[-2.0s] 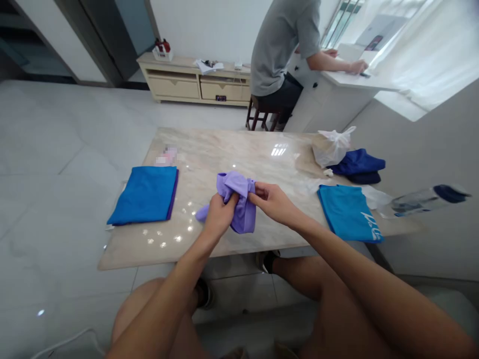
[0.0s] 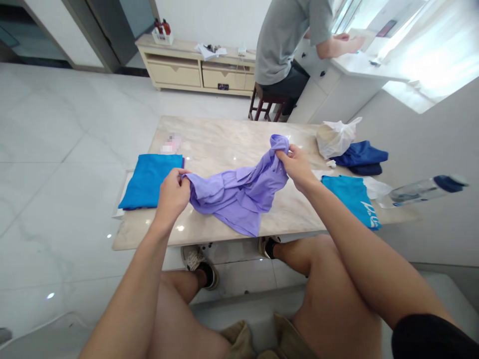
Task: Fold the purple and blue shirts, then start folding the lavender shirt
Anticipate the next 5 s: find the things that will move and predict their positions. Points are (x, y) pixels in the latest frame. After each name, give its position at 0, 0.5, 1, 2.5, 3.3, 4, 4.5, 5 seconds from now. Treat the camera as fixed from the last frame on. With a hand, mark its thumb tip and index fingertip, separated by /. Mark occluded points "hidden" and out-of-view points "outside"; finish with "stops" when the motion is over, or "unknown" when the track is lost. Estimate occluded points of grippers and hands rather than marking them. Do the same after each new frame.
lavender printed T-shirt: (238, 195) (227, 194) (248, 201) (239, 201) (253, 204) (249, 206) (254, 200) (245, 206)
right hand: (272, 148)/(276, 150) (303, 178)/(308, 178) (310, 164)/(308, 164) (257, 199)/(250, 188) (295, 165)/(282, 160) (278, 164)/(274, 172) (294, 156)/(291, 164) (301, 151)/(295, 154)

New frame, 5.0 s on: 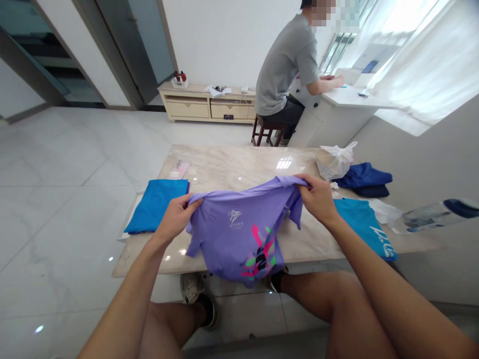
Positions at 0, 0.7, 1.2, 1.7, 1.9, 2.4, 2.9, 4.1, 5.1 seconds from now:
lavender printed T-shirt: (243, 231) (250, 220) (250, 222) (247, 246) (250, 226) (250, 243) (250, 246) (251, 249) (257, 244)
left hand: (203, 196)/(201, 203) (194, 194)/(194, 194) (189, 187)/(191, 189) (202, 218)/(199, 219) (192, 198)/(193, 196) (224, 228)/(229, 227) (224, 224)/(226, 224) (231, 221)/(230, 221) (238, 214)/(231, 223)
right hand: (296, 177)/(291, 178) (301, 173)/(298, 174) (301, 174)/(299, 179) (295, 217)/(294, 219) (298, 194)/(292, 194) (288, 213)/(287, 208) (283, 231)/(278, 221) (276, 220)/(274, 219) (274, 206)/(273, 205)

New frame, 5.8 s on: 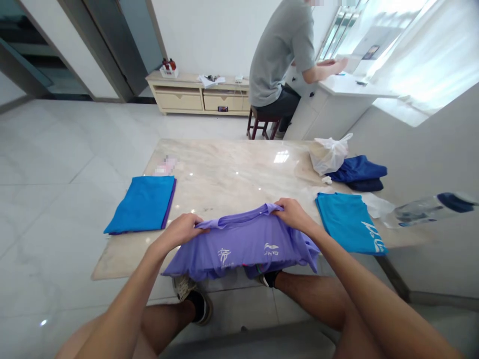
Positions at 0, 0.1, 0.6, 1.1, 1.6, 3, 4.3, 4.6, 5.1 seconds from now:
lavender printed T-shirt: (243, 245) (242, 246) (238, 234) (244, 233) (242, 223) (246, 210) (255, 236) stops
right hand: (274, 212)/(272, 215) (275, 207)/(272, 209) (277, 189)/(281, 196) (277, 182)/(283, 185) (266, 178)/(263, 168) (261, 176)/(260, 169) outside/(330, 304) stops

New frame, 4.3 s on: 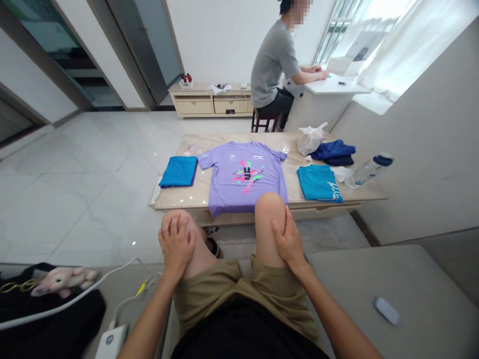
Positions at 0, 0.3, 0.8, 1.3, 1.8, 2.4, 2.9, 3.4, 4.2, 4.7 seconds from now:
left hand: (190, 232)/(187, 217) (188, 231)/(185, 219) (189, 231)/(185, 218) (188, 231)/(184, 219) (204, 223)/(205, 217) (221, 204)/(217, 206) (211, 202)/(209, 203) (218, 209)/(213, 214) (232, 188)/(228, 183) (239, 185)/(240, 179)
right hand: (275, 222)/(285, 207) (275, 223)/(284, 207) (275, 223)/(283, 207) (276, 223)/(284, 208) (283, 212)/(281, 208) (282, 199)/(282, 202) (291, 200)/(289, 203) (285, 206)/(287, 212) (286, 171)/(286, 169) unknown

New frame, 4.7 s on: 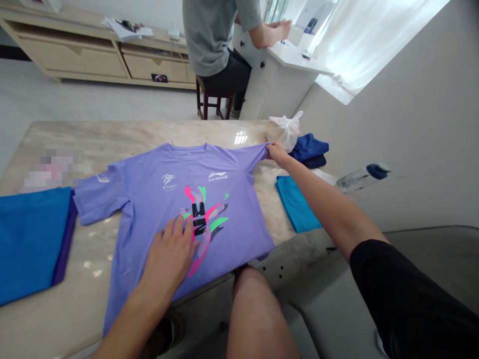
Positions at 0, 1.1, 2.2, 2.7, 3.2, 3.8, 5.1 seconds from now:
lavender printed T-shirt: hidden (199, 214) (207, 215) (215, 212) (214, 214) (204, 203) (198, 194)
left hand: (192, 239)/(192, 221) (193, 255)/(186, 225) (180, 251)/(179, 228) (113, 200)/(103, 204) (93, 201)/(89, 186) (159, 177)/(150, 165) (112, 274)/(117, 264)

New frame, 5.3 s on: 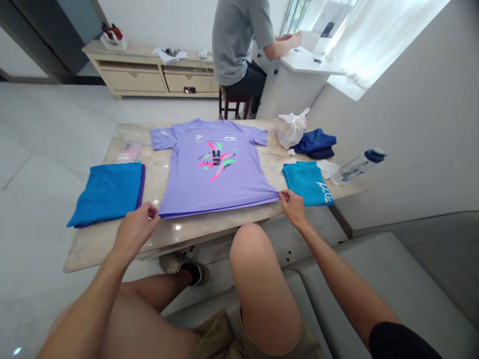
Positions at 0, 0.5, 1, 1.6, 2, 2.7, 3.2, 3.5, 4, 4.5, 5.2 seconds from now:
lavender printed T-shirt: (217, 165) (214, 178) (214, 178) (214, 178) (214, 178) (214, 178) (217, 183) (216, 182) (213, 181) (211, 181) (212, 185)
left hand: (157, 216)/(157, 214) (171, 225)/(160, 227) (190, 203)/(183, 188) (172, 205)/(167, 209) (194, 208)/(189, 194) (198, 193)/(194, 195) (205, 186)/(203, 189) (215, 183)/(213, 186) (208, 187)/(206, 190) (208, 203)/(208, 191) (208, 201)/(208, 192)
right hand: (278, 194)/(277, 195) (276, 193)/(276, 196) (252, 192)/(253, 181) (261, 192)/(259, 183) (258, 192)/(257, 179) (271, 154)/(274, 155) (260, 139)/(262, 142) (259, 134)/(262, 132) (238, 127)/(238, 130) (255, 168)/(256, 169) (224, 147)/(228, 149)

